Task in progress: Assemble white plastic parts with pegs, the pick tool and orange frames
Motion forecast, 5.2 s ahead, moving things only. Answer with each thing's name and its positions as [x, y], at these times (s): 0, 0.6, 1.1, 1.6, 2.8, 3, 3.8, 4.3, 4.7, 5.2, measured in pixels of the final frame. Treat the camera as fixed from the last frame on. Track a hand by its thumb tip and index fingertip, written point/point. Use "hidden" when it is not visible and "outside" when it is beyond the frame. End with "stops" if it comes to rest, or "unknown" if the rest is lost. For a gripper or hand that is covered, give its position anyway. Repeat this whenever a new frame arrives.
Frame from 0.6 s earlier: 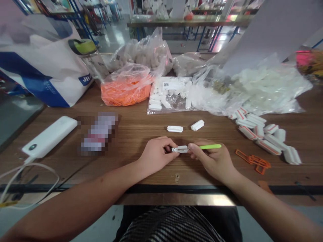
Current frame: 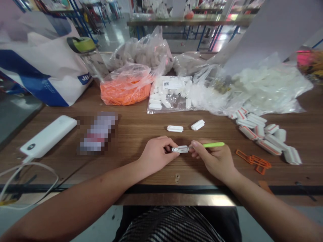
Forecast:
green-handled pick tool: [206, 146] [201, 148] [204, 143] [198, 151] [205, 144] [202, 145] [204, 144] [201, 145] [209, 142] [206, 144]
right hand: [192, 144]/[190, 153] [189, 147]/[188, 154] [192, 140]/[189, 151] [187, 147]/[186, 156] [192, 140]/[189, 152] [191, 141]/[187, 153] [192, 140]/[188, 153] [189, 141]/[187, 153] [196, 138]/[191, 149] [194, 140]/[189, 152]

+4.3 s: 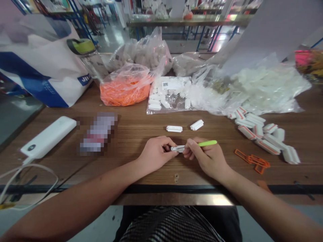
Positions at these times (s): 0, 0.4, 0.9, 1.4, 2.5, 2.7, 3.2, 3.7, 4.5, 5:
green-handled pick tool: [200, 145] [207, 142] [205, 144] [201, 142] [206, 143] [205, 143] [203, 144] [210, 142] [206, 141] [205, 144]
right hand: [188, 141]/[186, 153] [194, 138]/[190, 149] [192, 140]/[188, 152] [190, 139]/[186, 151] [194, 139]/[189, 151] [195, 138]/[190, 151] [192, 140]/[188, 151] [196, 137]/[191, 149] [195, 136]/[191, 149] [194, 140]/[190, 151]

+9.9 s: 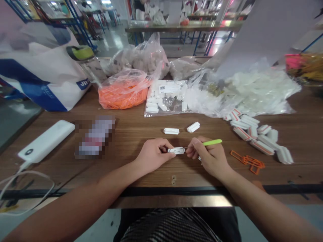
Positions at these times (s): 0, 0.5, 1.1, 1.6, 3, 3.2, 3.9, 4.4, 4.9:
green-handled pick tool: [204, 144] [193, 152] [207, 149] [203, 146] [200, 147] [198, 147] [208, 144] [206, 141] [204, 141]
left hand: [174, 155]/[173, 152] [175, 154]/[173, 153] [174, 154]/[173, 152] [174, 154]/[173, 152] [174, 154]/[173, 152] [175, 154]/[175, 151] [176, 154]/[181, 150] [177, 154]/[179, 150] [176, 154]/[178, 150]
right hand: [193, 139]/[189, 152] [186, 146]/[187, 157] [194, 144]/[190, 155] [192, 142]/[189, 154] [189, 143]/[187, 154] [188, 145]/[186, 155] [196, 138]/[192, 151] [194, 136]/[192, 149] [194, 136]/[191, 147]

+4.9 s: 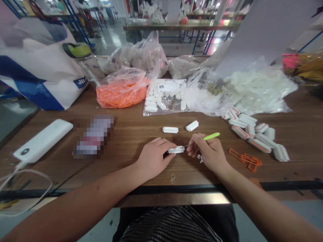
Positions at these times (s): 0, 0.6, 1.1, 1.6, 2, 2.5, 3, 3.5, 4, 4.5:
green-handled pick tool: [203, 139] [195, 149] [204, 141] [206, 138] [204, 138] [202, 138] [204, 141] [204, 140] [198, 139] [203, 140]
right hand: [193, 134]/[190, 146] [186, 144]/[188, 157] [192, 136]/[189, 149] [194, 134]/[191, 147] [192, 134]/[190, 145] [191, 134]/[189, 146] [192, 135]/[189, 146] [192, 135]/[190, 148] [188, 137]/[186, 148] [193, 134]/[189, 147]

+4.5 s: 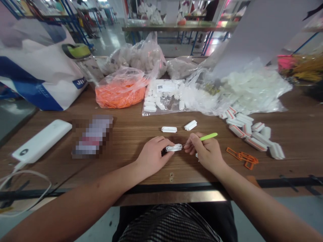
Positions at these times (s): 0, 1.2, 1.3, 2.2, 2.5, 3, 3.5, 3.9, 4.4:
green-handled pick tool: [201, 139] [201, 138] [202, 138] [205, 138] [203, 139] [202, 140] [193, 148] [203, 139] [202, 138]
right hand: [191, 134]/[188, 146] [190, 134]/[188, 146] [191, 133]/[188, 146] [195, 133]/[191, 145] [192, 133]/[189, 146] [192, 134]/[189, 147] [185, 143]/[187, 155] [192, 133]/[189, 146] [192, 133]/[189, 146]

